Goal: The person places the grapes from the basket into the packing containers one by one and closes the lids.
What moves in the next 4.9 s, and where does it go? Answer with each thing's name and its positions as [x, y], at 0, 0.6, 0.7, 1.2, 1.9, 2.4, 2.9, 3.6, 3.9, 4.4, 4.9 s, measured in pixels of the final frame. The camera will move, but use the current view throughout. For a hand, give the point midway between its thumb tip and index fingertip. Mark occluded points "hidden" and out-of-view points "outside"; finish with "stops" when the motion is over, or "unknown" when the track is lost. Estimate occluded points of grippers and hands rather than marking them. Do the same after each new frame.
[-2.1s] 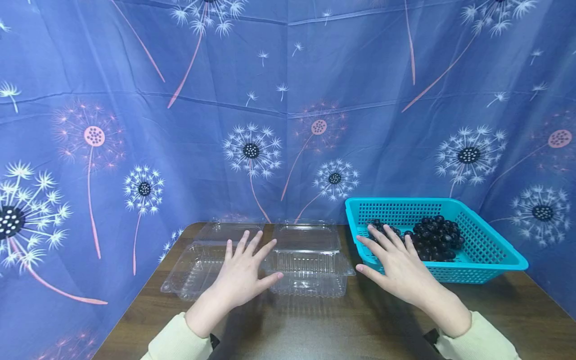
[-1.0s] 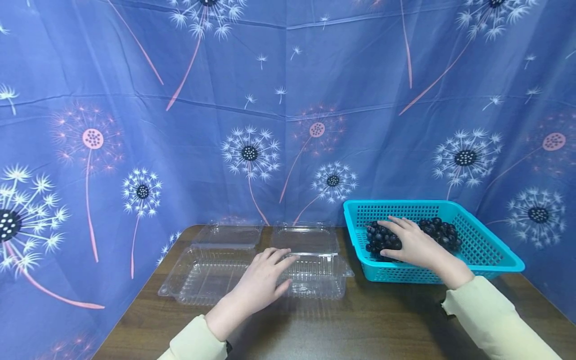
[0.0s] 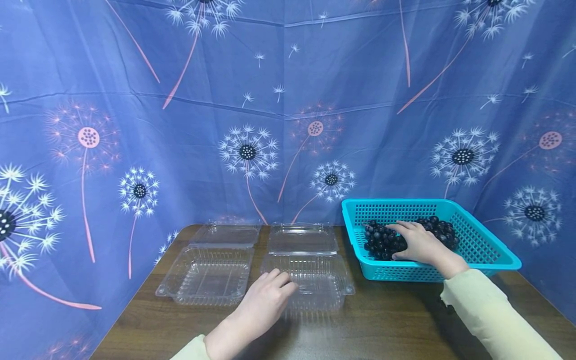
left hand: [298, 295] [298, 302] [298, 303] stops
right hand: [396, 243] [396, 246] [398, 244] [417, 239] [425, 245] [423, 249] [429, 251] [433, 253] [430, 251] [432, 252] [429, 247]

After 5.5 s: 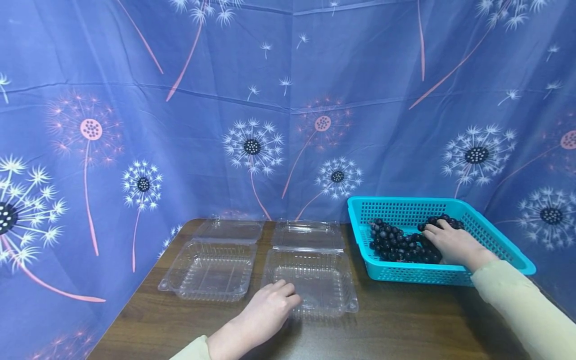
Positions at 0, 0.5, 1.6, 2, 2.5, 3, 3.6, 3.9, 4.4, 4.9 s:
bunch of dark grapes: [440, 236] [440, 236] [442, 230] [445, 227] [445, 223] [441, 218] [425, 212] [418, 209] [408, 208] [396, 213]
right hand: [439, 250] [440, 245] [447, 236] [451, 235] [452, 231] [451, 228] [440, 225] [433, 222] [427, 224] [419, 228]

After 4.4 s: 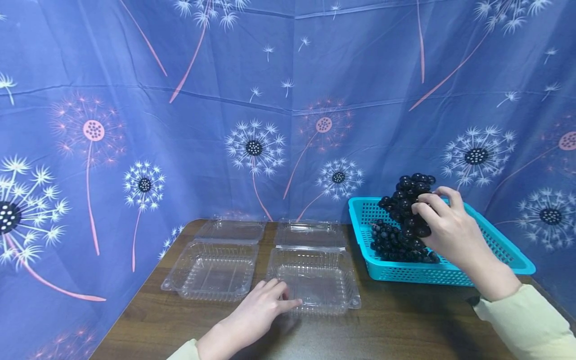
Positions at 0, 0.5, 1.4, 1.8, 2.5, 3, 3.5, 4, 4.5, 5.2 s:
bunch of dark grapes: [409, 208] [398, 212] [375, 230] [365, 241] [344, 261] [332, 266] [320, 274] [311, 272] stops
right hand: [428, 224] [420, 227] [400, 247] [387, 258] [366, 277] [353, 282] [341, 287] [328, 287] [325, 278] [329, 274]

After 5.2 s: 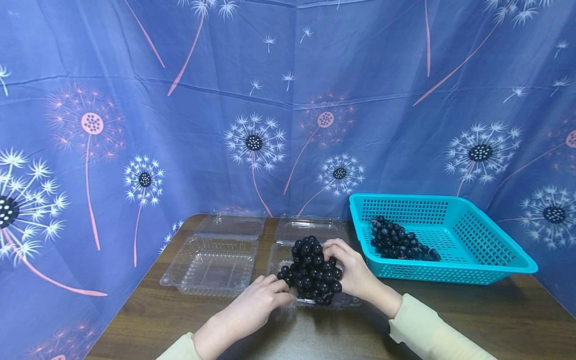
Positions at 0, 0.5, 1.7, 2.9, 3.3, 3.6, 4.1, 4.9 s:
right hand: [329, 272] [333, 269] [344, 278] [350, 282] [357, 286] [354, 286] [347, 284] [353, 285]

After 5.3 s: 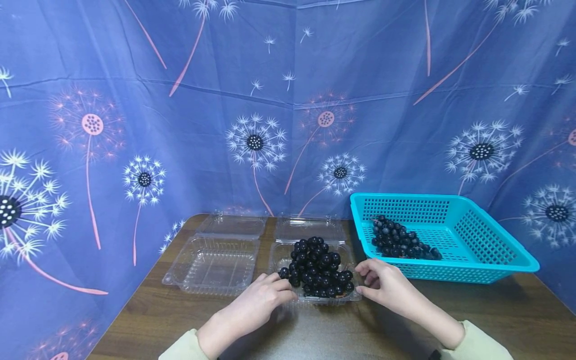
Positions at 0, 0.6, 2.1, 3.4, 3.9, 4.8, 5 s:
left hand: [291, 301] [290, 301] [289, 289] [283, 241] [282, 227] [290, 213] [290, 213]

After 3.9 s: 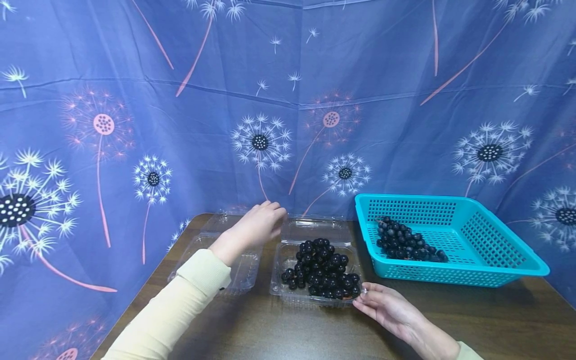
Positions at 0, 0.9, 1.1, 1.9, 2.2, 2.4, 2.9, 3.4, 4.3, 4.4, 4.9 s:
left hand: [286, 227] [295, 214] [295, 213] [289, 209] [289, 210] [289, 212] [290, 220] stops

